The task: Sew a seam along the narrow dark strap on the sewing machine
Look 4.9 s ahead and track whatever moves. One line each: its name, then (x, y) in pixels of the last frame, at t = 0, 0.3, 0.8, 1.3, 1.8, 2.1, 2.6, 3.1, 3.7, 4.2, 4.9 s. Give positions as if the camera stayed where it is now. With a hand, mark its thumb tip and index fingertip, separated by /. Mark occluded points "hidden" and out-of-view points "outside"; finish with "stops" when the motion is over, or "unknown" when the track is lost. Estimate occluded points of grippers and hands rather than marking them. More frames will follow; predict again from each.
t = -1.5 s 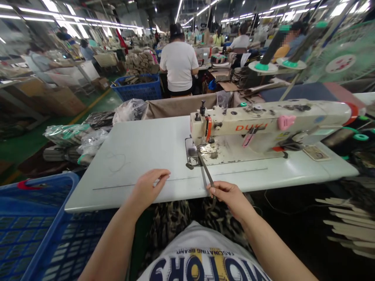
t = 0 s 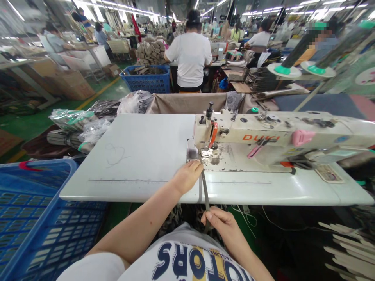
left hand: (199, 170)/(201, 169) (198, 170)/(202, 168) (199, 169)/(203, 164) (199, 169)/(202, 167) (198, 170)/(202, 167) (198, 170)/(203, 167) (199, 169)/(204, 163) (194, 167)/(202, 160) (195, 168)/(202, 160) (200, 169)/(203, 165) (200, 170)/(203, 168)
right hand: (205, 211)/(203, 225) (204, 211)/(203, 226) (204, 211)/(204, 227) (200, 213)/(202, 220) (203, 204)/(201, 208) (203, 209)/(201, 217) (203, 214)/(202, 215) (215, 211)/(215, 211) (208, 213)/(207, 222) (208, 218)/(208, 233) (206, 218)/(206, 233)

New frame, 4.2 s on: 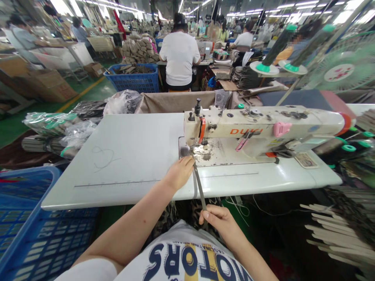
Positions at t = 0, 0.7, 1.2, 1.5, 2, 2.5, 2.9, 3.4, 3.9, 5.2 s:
right hand: (202, 210)/(202, 225) (200, 211)/(200, 225) (199, 204)/(196, 205) (200, 203)/(197, 208) (200, 204)/(198, 215) (200, 204)/(198, 215) (200, 207)/(199, 218) (199, 201)/(196, 201) (199, 203)/(197, 210) (199, 208)/(200, 215)

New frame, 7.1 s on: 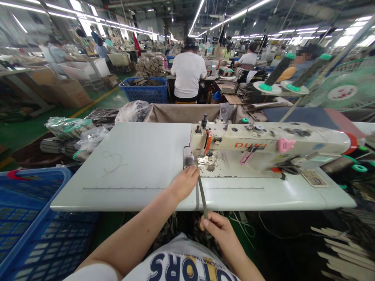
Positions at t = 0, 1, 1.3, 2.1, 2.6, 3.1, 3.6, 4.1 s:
narrow dark strap: (203, 195) (201, 194) (201, 195) (202, 195) (201, 191) (195, 192) (158, 185) (172, 173)
left hand: (196, 178)/(198, 176) (196, 178)/(197, 176) (196, 178)/(198, 176) (196, 178)/(198, 177) (196, 177)/(199, 175) (191, 171)/(195, 169) (161, 182)/(165, 176) (167, 221)/(176, 213)
right hand: (202, 219)/(203, 230) (202, 216)/(199, 221) (202, 216)/(200, 222) (202, 217)/(202, 229) (200, 217)/(197, 214) (192, 220)/(192, 222) (195, 229)/(190, 221) (203, 192)/(203, 192)

